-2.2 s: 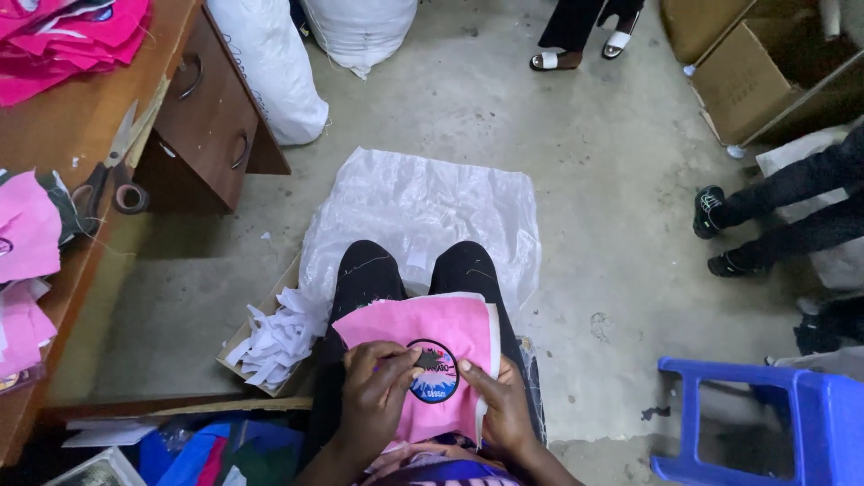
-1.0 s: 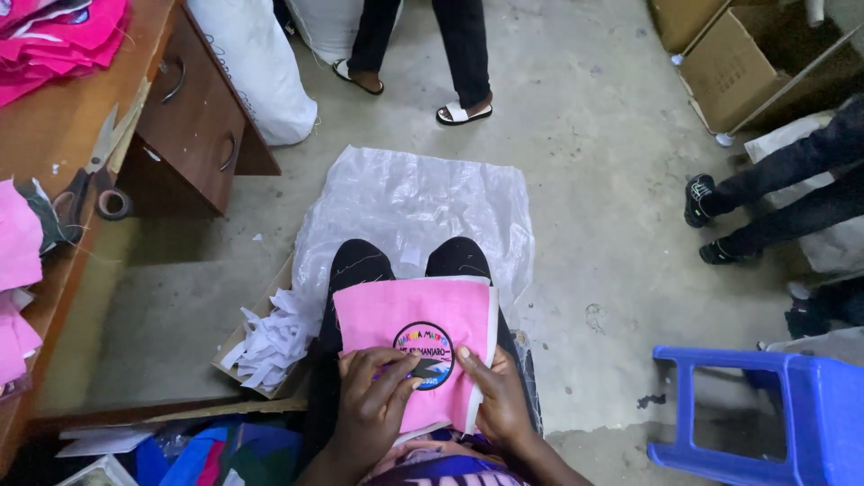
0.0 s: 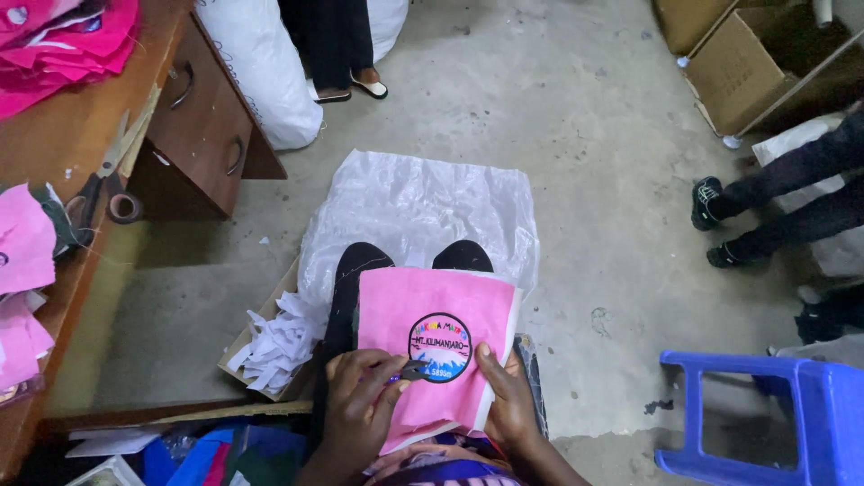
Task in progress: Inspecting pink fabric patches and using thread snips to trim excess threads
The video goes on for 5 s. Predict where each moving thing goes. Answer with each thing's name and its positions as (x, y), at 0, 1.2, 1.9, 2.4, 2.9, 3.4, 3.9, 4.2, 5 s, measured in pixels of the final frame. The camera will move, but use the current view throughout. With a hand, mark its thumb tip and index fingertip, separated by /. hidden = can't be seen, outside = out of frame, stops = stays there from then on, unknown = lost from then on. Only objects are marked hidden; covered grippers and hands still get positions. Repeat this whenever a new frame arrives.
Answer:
purple-handled thread snips: (410, 370) (410, 386) (364, 343) outside (164, 315) (416, 423) (315, 373) (343, 371) (408, 369)
pink fabric patch with round logo: (433, 348) (423, 357) (377, 379) (357, 359) (357, 359) hidden hidden hidden hidden
pink fabric patch with round logo: (20, 242) (20, 242) (20, 242) outside (17, 236) (417, 346) (439, 344) (438, 361) (429, 335)
left hand: (407, 387)/(405, 360) (400, 402)/(414, 377) (359, 350)/(364, 334) outside (164, 298)/(167, 271) (444, 437)/(464, 429) (331, 342)/(328, 327) (422, 366)/(432, 335) (419, 383)/(415, 337)
right hand: (484, 349)/(468, 337) (489, 345)/(463, 342) (465, 372)/(428, 317) unknown

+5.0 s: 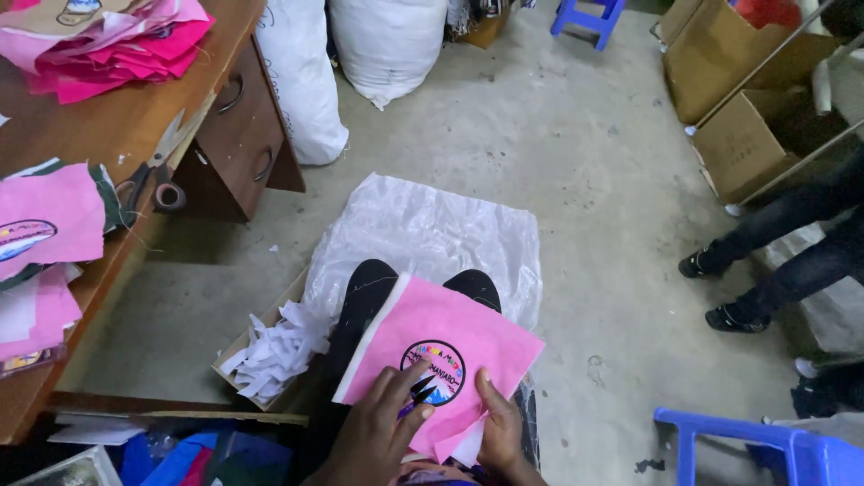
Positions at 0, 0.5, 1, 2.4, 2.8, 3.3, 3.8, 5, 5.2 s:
purple-handled thread snips: (417, 394) (434, 386) (434, 384) (430, 374) (433, 373) (432, 382) stops
pink fabric patch with round logo: (439, 362) (443, 370) (444, 369) (436, 366) (438, 366) (444, 366) (445, 371) (444, 378) (446, 379)
left hand: (426, 410)/(427, 363) (438, 401)/(435, 361) (431, 401)/(435, 363) (424, 393)/(427, 361) (429, 388)/(430, 360) (433, 397)/(431, 361) (424, 404)/(446, 380) stops
right hand: (482, 384)/(459, 381) (489, 380)/(462, 377) (491, 381)/(463, 382) (484, 374)/(446, 366) (484, 377)/(447, 373) (491, 374)/(452, 369) (471, 379)/(464, 362) (468, 383)/(460, 376) (467, 382)/(457, 378)

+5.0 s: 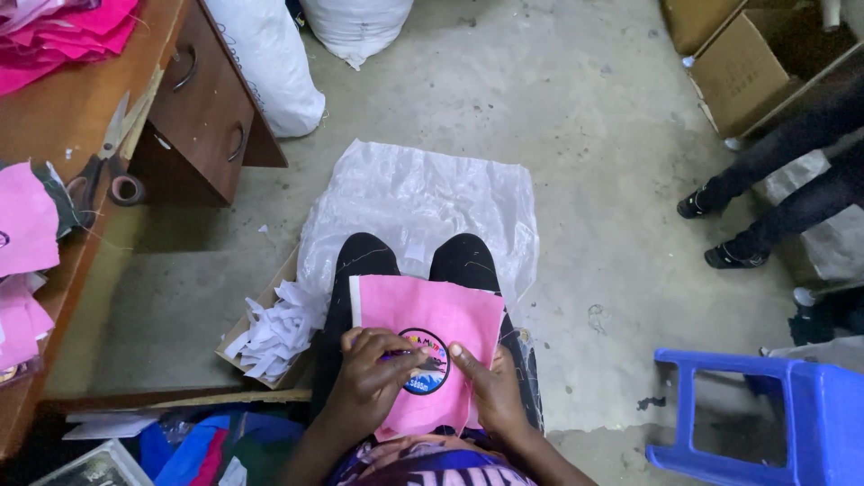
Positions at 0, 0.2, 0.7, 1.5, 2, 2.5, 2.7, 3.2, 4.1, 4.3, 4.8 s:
purple-handled thread snips: (416, 360) (417, 360) (407, 357) (412, 355) (409, 353) (401, 353) (402, 354) (377, 325) (327, 334) (391, 371) (427, 360)
pink fabric patch with round logo: (425, 350) (426, 350) (425, 345) (427, 349) (424, 351) (423, 361) (422, 362) (430, 356) (458, 316) (469, 316) (471, 320)
left hand: (413, 375)/(428, 357) (417, 373)/(430, 354) (420, 369)/(431, 355) (417, 370)/(427, 344) (417, 363)/(426, 349) (416, 365)/(429, 347) (418, 364)/(429, 351) (382, 339)/(378, 310) (339, 336)/(335, 308) (387, 385)/(388, 355) (421, 379)/(424, 342)
right hand: (456, 351)/(448, 345) (455, 351)/(444, 347) (455, 348)/(445, 348) (458, 348)/(450, 343) (455, 351)/(447, 347) (453, 356)/(443, 355) (453, 355)/(444, 352) (467, 348)/(469, 332) (454, 369)/(457, 349) (460, 377)/(455, 350) (469, 384)/(456, 358)

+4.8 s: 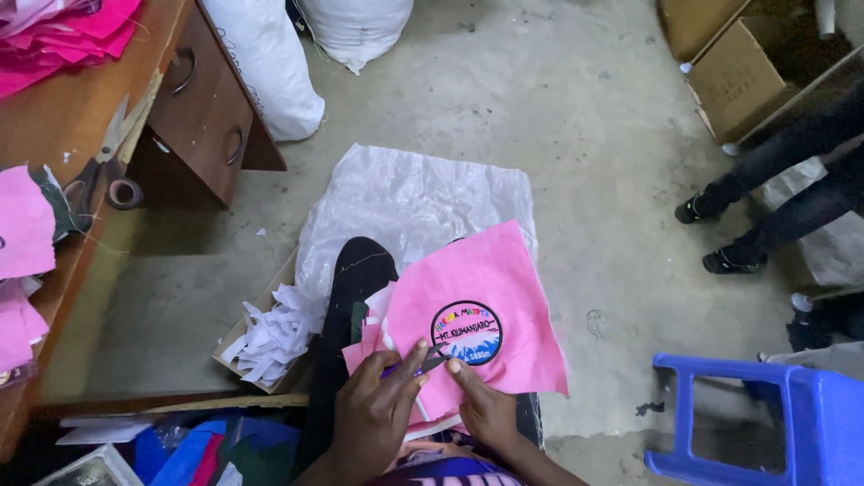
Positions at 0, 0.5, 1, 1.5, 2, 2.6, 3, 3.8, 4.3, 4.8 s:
purple-handled thread snips: (427, 363) (430, 366) (429, 354) (425, 355) (425, 356) (424, 356) (419, 354) (419, 350) (412, 363) (402, 362)
pink fabric patch with round logo: (470, 323) (468, 328) (465, 326) (468, 330) (468, 330) (470, 325) (472, 325) (467, 320) (455, 325) (455, 337)
right hand: (468, 388)/(455, 362) (458, 385)/(447, 364) (468, 393)/(450, 364) (462, 388)/(454, 366) (451, 388)/(452, 366) (454, 386)/(455, 359) (457, 383)/(458, 357) (463, 382)/(459, 357) (456, 380)/(450, 359) (461, 379)/(463, 339)

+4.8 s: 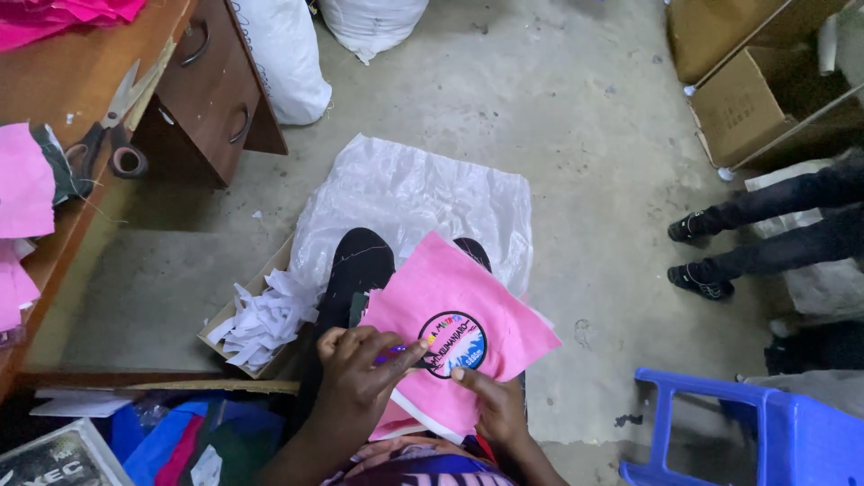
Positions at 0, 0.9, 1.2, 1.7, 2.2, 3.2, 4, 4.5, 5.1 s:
purple-handled thread snips: (405, 358) (407, 360) (408, 359) (413, 361) (411, 357) (412, 355) (418, 364) (420, 366) (424, 369)
pink fabric patch with round logo: (456, 337) (454, 340) (448, 347) (447, 347) (447, 346) (451, 339) (441, 347) stops
left hand: (408, 372)/(428, 345) (414, 381)/(426, 351) (417, 378)/(423, 358) (416, 376)/(424, 352) (419, 369)/(423, 350) (423, 371)/(427, 346) (440, 392)/(444, 366) (439, 391)/(444, 362) (439, 390)/(445, 373)
right hand: (460, 380)/(463, 340) (458, 379)/(456, 349) (451, 384)/(453, 347) (450, 383)/(445, 356) (451, 383)/(446, 356) (453, 377)/(454, 340) (479, 362)/(460, 353) (485, 357)/(459, 348) (482, 355)/(460, 342)

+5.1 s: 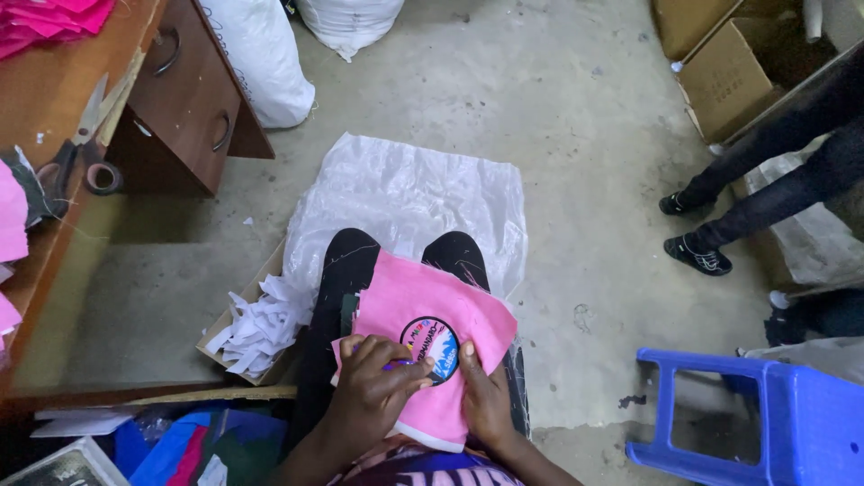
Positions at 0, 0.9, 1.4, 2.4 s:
pink fabric patch with round logo: (428, 346) (428, 347) (423, 344) (407, 341)
left hand: (427, 386)/(432, 369) (422, 380)/(431, 358) (418, 375)/(425, 355) (327, 338)/(311, 293)
right hand: (469, 347)/(447, 337) (467, 346)/(444, 335) (465, 345)/(437, 340) (444, 358)/(441, 337)

